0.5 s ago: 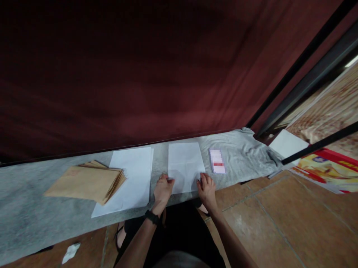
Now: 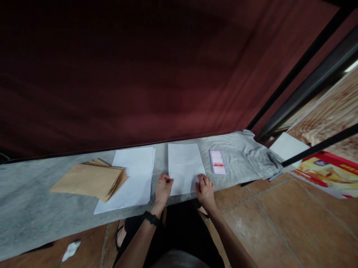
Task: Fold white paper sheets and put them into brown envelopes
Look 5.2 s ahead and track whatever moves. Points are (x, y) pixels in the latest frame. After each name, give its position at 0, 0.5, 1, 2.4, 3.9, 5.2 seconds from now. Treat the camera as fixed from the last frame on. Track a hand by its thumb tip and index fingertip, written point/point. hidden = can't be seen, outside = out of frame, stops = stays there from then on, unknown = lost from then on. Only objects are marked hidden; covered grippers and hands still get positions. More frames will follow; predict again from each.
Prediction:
white paper sheet: (185, 167) (180, 169) (177, 169) (177, 168) (175, 173) (177, 179)
left hand: (171, 180)/(170, 179) (164, 181)/(161, 176) (160, 182)/(158, 181) (176, 176)/(173, 166) (161, 206)/(173, 198) (156, 202)/(167, 193)
right hand: (198, 185)/(197, 177) (193, 187)/(191, 178) (185, 200)/(184, 184) (187, 199)/(184, 185) (196, 193)/(189, 185) (199, 189)/(192, 185)

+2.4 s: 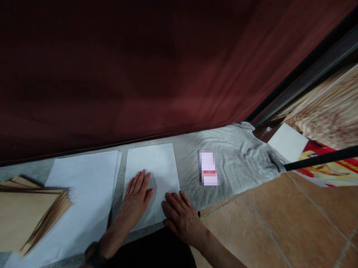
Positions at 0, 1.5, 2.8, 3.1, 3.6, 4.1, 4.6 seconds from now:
white paper sheet: (152, 183) (150, 191) (153, 202) (153, 197) (154, 179) (155, 179) (153, 212)
left hand: (152, 191)/(150, 176) (128, 240)/(147, 223) (121, 235)/(138, 220) (128, 221)/(136, 211) (130, 194)/(132, 198) (134, 194)/(135, 199) (124, 233)/(143, 229)
right hand: (166, 224)/(162, 205) (178, 214)/(169, 205) (183, 211)/(174, 205) (181, 203)/(176, 198) (178, 182)/(178, 187) (177, 183)/(178, 187) (182, 214)/(169, 214)

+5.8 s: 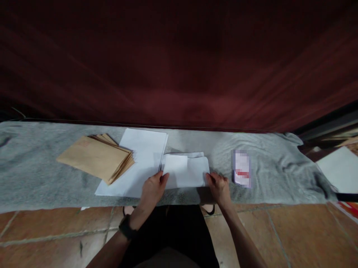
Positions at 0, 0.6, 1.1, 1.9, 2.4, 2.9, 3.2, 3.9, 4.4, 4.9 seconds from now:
left hand: (166, 175)/(165, 181) (165, 175)/(163, 174) (165, 173)/(162, 174) (166, 173)/(162, 166) (167, 174)/(169, 164) (192, 188)/(194, 174) (185, 186)/(189, 173) (183, 193)/(181, 175) (183, 193)/(181, 175) (180, 189)/(181, 176)
right hand: (208, 175)/(207, 180) (205, 172)/(206, 177) (204, 171)/(207, 176) (206, 170)/(207, 165) (206, 173)/(202, 162) (201, 173)/(200, 162) (186, 176)/(187, 164) (191, 173)/(194, 160) (188, 161)/(187, 153) (193, 156)/(191, 156)

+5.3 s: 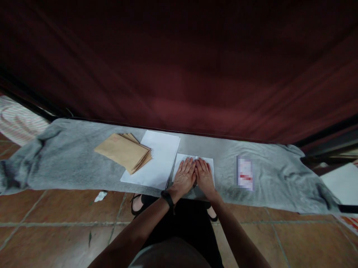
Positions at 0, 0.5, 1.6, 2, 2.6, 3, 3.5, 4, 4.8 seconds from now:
white paper sheet: (194, 170) (196, 170) (194, 170) (193, 170) (195, 170) (194, 171) (202, 171) (200, 175) (197, 175)
left hand: (194, 173)/(195, 164) (192, 172)/(189, 160) (190, 172)/(192, 161) (200, 169)/(201, 160) (194, 175)/(194, 164) (194, 185)/(196, 175) (196, 186)/(199, 175) (188, 182)/(198, 178) (180, 193)/(191, 186)
right hand: (197, 171)/(195, 162) (202, 169)/(206, 160) (194, 172)/(196, 162) (197, 175)/(197, 164) (207, 177)/(211, 168) (211, 172)/(212, 170) (214, 183)/(212, 182) (210, 192)/(210, 193) (216, 200)/(217, 195)

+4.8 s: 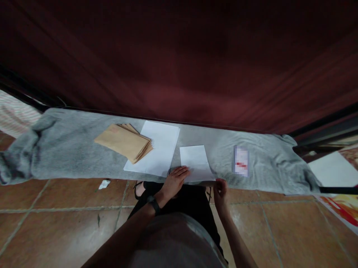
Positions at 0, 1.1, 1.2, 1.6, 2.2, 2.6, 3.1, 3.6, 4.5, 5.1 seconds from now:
white paper sheet: (196, 164) (198, 161) (198, 161) (198, 156) (199, 156) (199, 154) stops
left hand: (180, 179)/(191, 173) (184, 175)/(192, 171) (186, 177)/(191, 173) (188, 168)/(189, 168) (187, 159)/(188, 162) (187, 156)/(186, 157) (187, 149)/(186, 149) (189, 148)/(186, 147) (201, 162)/(199, 150) (195, 161)/(194, 150)
right hand: (214, 184)/(214, 180) (210, 178)/(205, 172) (210, 179)/(206, 174) (210, 171)/(207, 167) (210, 162)/(209, 163) (208, 158)/(210, 160) (210, 152)/(212, 154) (202, 155)/(204, 147) (200, 158)/(201, 149) (197, 154)/(198, 145)

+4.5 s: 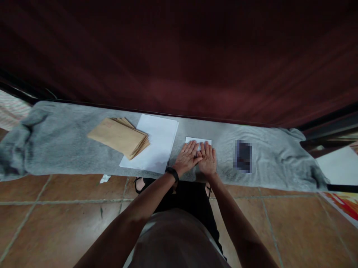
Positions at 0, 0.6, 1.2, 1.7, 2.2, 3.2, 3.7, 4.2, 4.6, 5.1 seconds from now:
white paper sheet: (198, 147) (198, 147) (199, 147) (198, 147) (198, 148) (198, 148) (199, 153) stops
left hand: (201, 158)/(199, 146) (195, 157)/(194, 145) (197, 152)/(197, 142) (192, 149)/(189, 139) (192, 149)/(189, 139) (189, 155)/(194, 154) (186, 146)/(187, 143) (184, 150)/(185, 142) (199, 159)/(195, 147) (189, 158)/(187, 147)
right hand: (200, 154)/(201, 144) (197, 150)/(197, 140) (201, 149)/(202, 139) (203, 148)/(207, 139) (198, 156)/(200, 146) (202, 158)/(205, 149) (211, 148)/(210, 153) (191, 159)/(193, 149) (197, 160)/(197, 149) (208, 159)/(212, 150)

